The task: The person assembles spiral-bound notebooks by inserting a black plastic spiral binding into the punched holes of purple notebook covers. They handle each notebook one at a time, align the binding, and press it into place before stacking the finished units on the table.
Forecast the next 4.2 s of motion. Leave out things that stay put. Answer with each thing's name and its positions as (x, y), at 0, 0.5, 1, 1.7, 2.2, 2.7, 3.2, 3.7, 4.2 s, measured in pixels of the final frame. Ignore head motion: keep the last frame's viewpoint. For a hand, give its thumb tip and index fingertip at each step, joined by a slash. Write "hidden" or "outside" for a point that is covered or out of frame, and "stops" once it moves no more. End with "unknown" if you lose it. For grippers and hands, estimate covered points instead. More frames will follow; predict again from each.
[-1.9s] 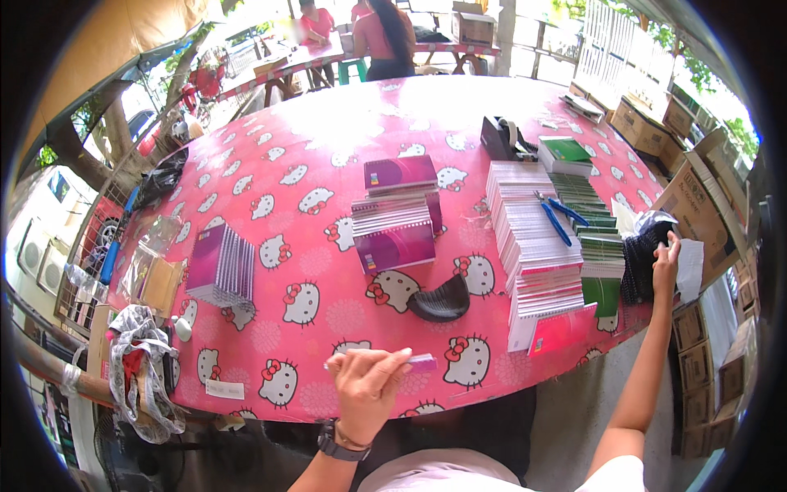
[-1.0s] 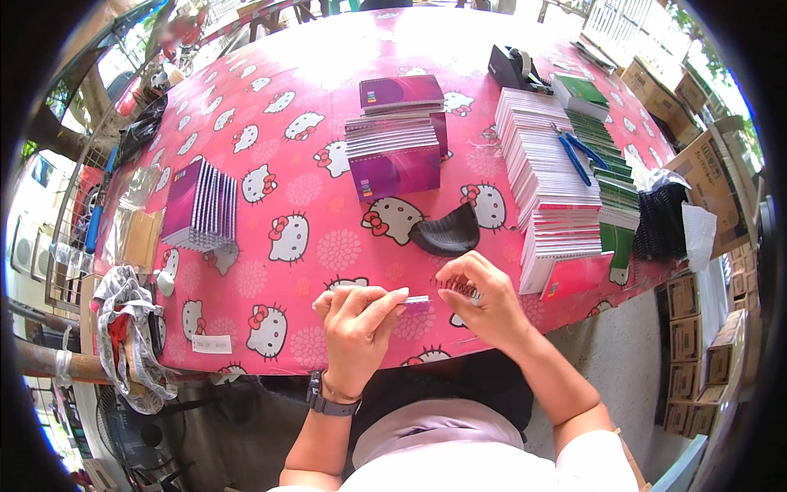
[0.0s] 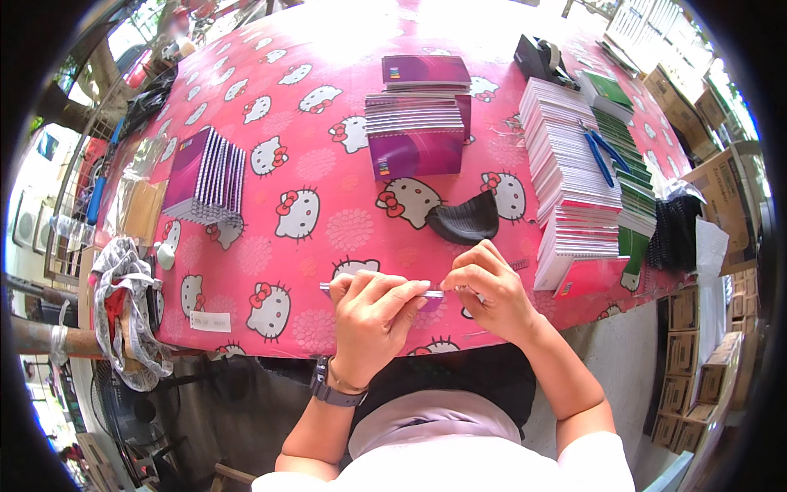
purple notebook: (382, 293) (384, 297) (385, 302) (387, 308) (386, 304) (392, 301) (397, 309) (415, 291) (408, 306)
black curved rubber pad: (466, 220) (466, 220) (462, 219) (445, 286) (436, 290) (420, 284) (392, 288) (443, 233) (443, 233)
black spiral coil: (473, 292) (476, 298) (478, 317) (455, 318) (454, 320) (434, 308) (415, 315) (412, 281) (402, 297)
left hand: (422, 299)/(424, 285) (430, 306)/(427, 290) (444, 321)/(433, 303) (404, 317)/(396, 291) (379, 301)/(333, 247) (353, 300)/(340, 272) (355, 300)/(347, 272) (385, 288)/(381, 268) (384, 306)/(374, 292)
right hand: (459, 288)/(450, 284) (450, 302)/(438, 263) (441, 244)/(479, 201) (441, 309)/(435, 287) (435, 307)/(420, 288) (428, 282)/(406, 278) (404, 303)/(396, 279) (400, 297)/(400, 261) (379, 312)/(393, 284)

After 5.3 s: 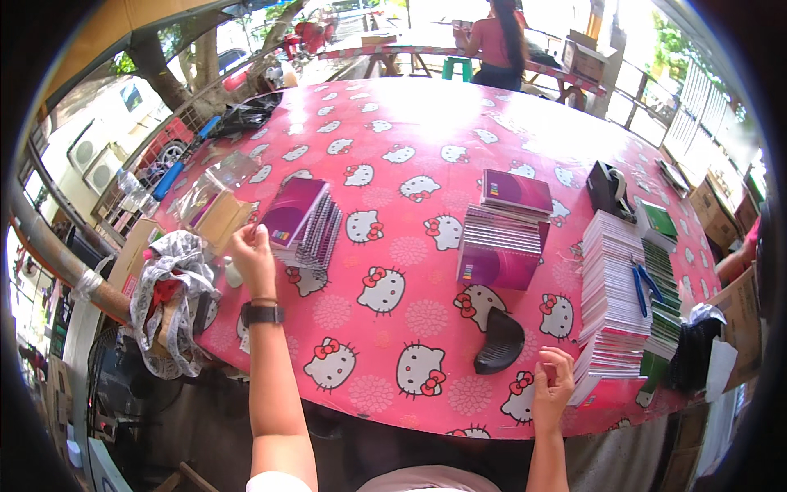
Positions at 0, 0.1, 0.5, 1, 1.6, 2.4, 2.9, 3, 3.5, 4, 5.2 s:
purple notebook: (497, 268) (497, 268) (497, 268) (492, 261) (451, 372) (455, 372) (450, 371) (449, 370) (447, 373) (447, 376) (439, 386)
black curved rubber pad: (500, 342) (500, 342) (499, 337) (520, 336) (523, 338) (523, 338) (523, 338) (523, 338) (523, 338) (523, 338) (500, 398)
black spiral coil: hidden hidden hidden hidden hidden (710, 354) (523, 382) (530, 382) (526, 388) (521, 399) (509, 423)
left hand: (256, 222)/(243, 224) (259, 225)/(244, 227) (305, 224)/(293, 209) (500, 249)/(500, 236) (448, 366)/(459, 358) (475, 381)/(480, 367) (478, 385)/(483, 371) (477, 384)/(482, 370) (476, 386)/(480, 375) (490, 397)/(494, 381) (460, 400)/(452, 389)
right hand: (536, 364)/(540, 355) (533, 367)/(538, 357) (486, 375)/(496, 354) (501, 364)/(507, 353) (677, 362)/(679, 357) (708, 346)/(715, 337) (515, 390)/(516, 374) (520, 388)/(523, 375) (522, 389)/(517, 380) (509, 395)/(509, 362) (508, 415)/(483, 391)

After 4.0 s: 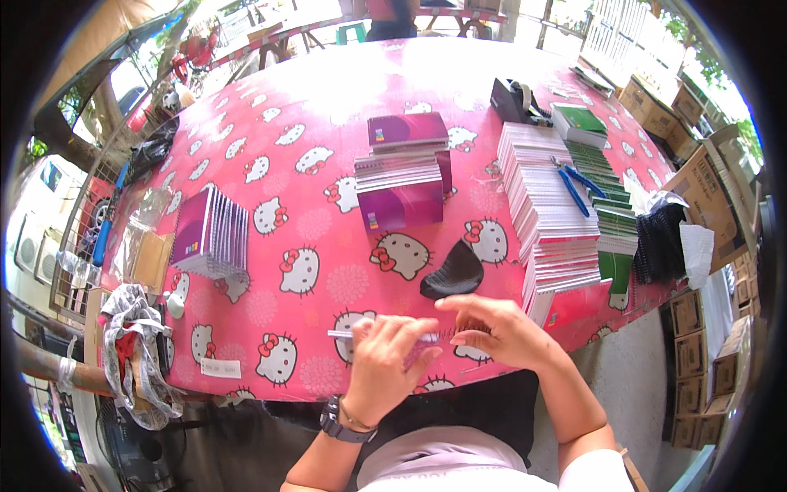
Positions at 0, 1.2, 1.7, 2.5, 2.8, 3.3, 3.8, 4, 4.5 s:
purple notebook: (384, 337) (383, 349) (382, 343) (384, 351) (387, 349) (397, 348) (405, 313) (406, 328) (406, 335)
black curved rubber pad: (454, 273) (443, 346) (421, 340) (408, 322) (398, 330) (390, 331) (448, 261) stops
black spiral coil: (467, 339) (468, 367) (452, 363) (429, 369) (410, 353) (400, 343) (417, 300) (405, 301) (400, 321)
left hand: (434, 347)/(430, 329) (408, 357)/(394, 349) (409, 351)/(369, 292) (359, 340)/(348, 318) (350, 340)/(348, 319) (357, 340)/(356, 317) (397, 305)/(394, 286) (395, 313)/(390, 297) (393, 331)/(390, 320)
right hand: (453, 340)/(440, 305) (453, 362)/(425, 343) (430, 363)/(404, 335) (404, 346)/(397, 321) (400, 353)/(383, 332) (390, 355)/(377, 324) (404, 314)/(406, 281) (403, 318)/(405, 293) (385, 336)/(406, 316)

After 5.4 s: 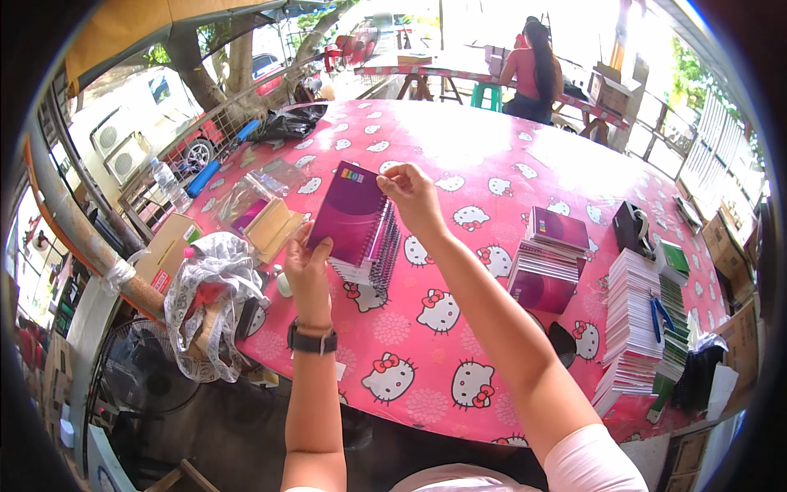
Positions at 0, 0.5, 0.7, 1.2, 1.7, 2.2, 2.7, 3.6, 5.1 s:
purple notebook: (348, 213) (362, 227) (358, 234) (361, 231) (365, 231) (344, 225) (356, 220) stops
purple notebook: (541, 293) (541, 293) (541, 293) (541, 293) (541, 293) (541, 293) (541, 293) (534, 315) (515, 395)
stack of purple spiral notebooks: (364, 253) (366, 250) (358, 252) (358, 247) (358, 246) (349, 249) (364, 240) stops
left hand: (332, 245)/(315, 229) (317, 234)/(328, 227) (312, 239)/(323, 227) (295, 248)/(325, 235) (298, 256)/(337, 260) (283, 263)/(303, 261) (278, 273)/(279, 256) (526, 304)/(529, 300) (524, 402)/(536, 394)
right hand: (379, 176)/(383, 176) (384, 187)/(380, 198) (371, 201)/(367, 200) (393, 191)/(379, 204) (401, 198)/(383, 209) (603, 481)/(552, 489) outside (690, 382)/(691, 378) (566, 407)/(565, 390)

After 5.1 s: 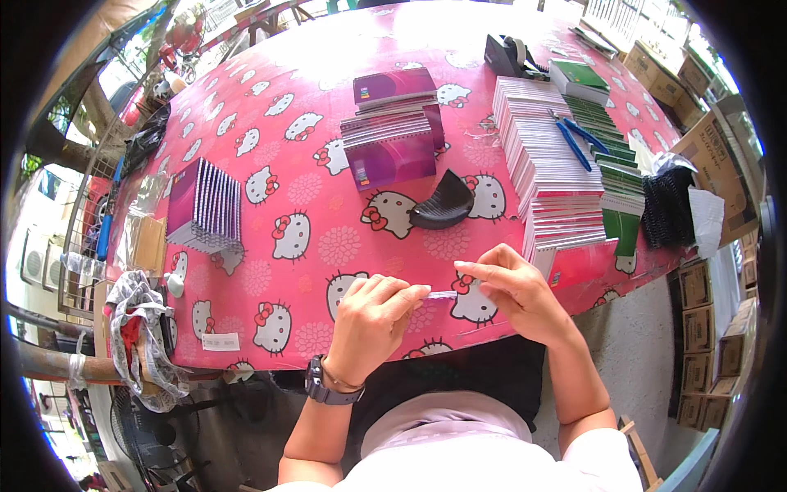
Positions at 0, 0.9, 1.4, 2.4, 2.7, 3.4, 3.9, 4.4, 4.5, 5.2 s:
purple notebook: (403, 298) (400, 309) (397, 302) (387, 300) (386, 298) (381, 281) (385, 299) (378, 296) (381, 303) (398, 296)
black curved rubber pad: (444, 203) (444, 203) (432, 213) (444, 289) (446, 277) (444, 313) (463, 285) (427, 283) (428, 275) (408, 265)
black spiral coil: (487, 285) (485, 312) (487, 322) (491, 318) (487, 318) (474, 258) (478, 315) (466, 311) (447, 313) (456, 293)
left hand: (415, 303)/(423, 290) (449, 322)/(445, 307) (452, 315)/(443, 300) (417, 309)/(406, 282) (418, 312)/(400, 288) (411, 288)/(404, 275) (414, 309)/(404, 297) (415, 307)/(393, 264) (415, 311)/(390, 261) (390, 300)/(362, 287)
right hand: (480, 292)/(461, 273) (463, 311)/(444, 279) (423, 245)/(433, 201) (448, 309)/(431, 293) (444, 289)/(433, 277) (451, 346)/(426, 310) (512, 273)/(452, 289) (428, 304)/(421, 281) (436, 283)/(423, 274) (410, 266)/(399, 267)

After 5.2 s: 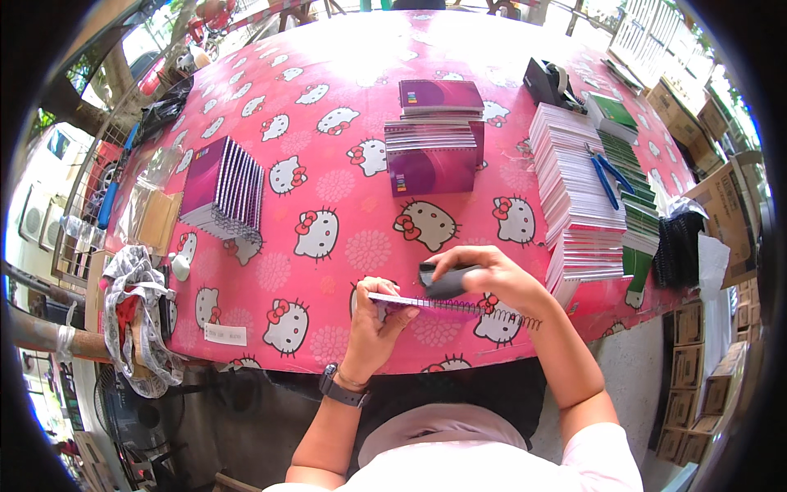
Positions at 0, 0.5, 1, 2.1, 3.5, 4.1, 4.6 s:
purple notebook: (422, 306) (434, 300) (440, 299) (351, 321) (204, 170) stops
purple notebook: (433, 172) (433, 172) (433, 172) (433, 172) (432, 169) (403, 302) (408, 294)
black curved rubber pad: (449, 279) (447, 260) (471, 234) stops
black spiral coil: (483, 311) (467, 300) (448, 292) (353, 293) hidden hidden hidden
left hand: (416, 310)/(391, 293) (420, 299)/(397, 282) (420, 296)/(404, 283) (345, 299)/(333, 286) (217, 177)/(193, 166) (403, 308)/(410, 277) (415, 297)/(433, 284)
right hand: (454, 282)/(434, 280) (470, 256)/(442, 256) (457, 257)/(470, 210) (336, 310)/(356, 286) (451, 174)/(457, 160) (425, 309)/(427, 291) (590, 301)/(599, 278)

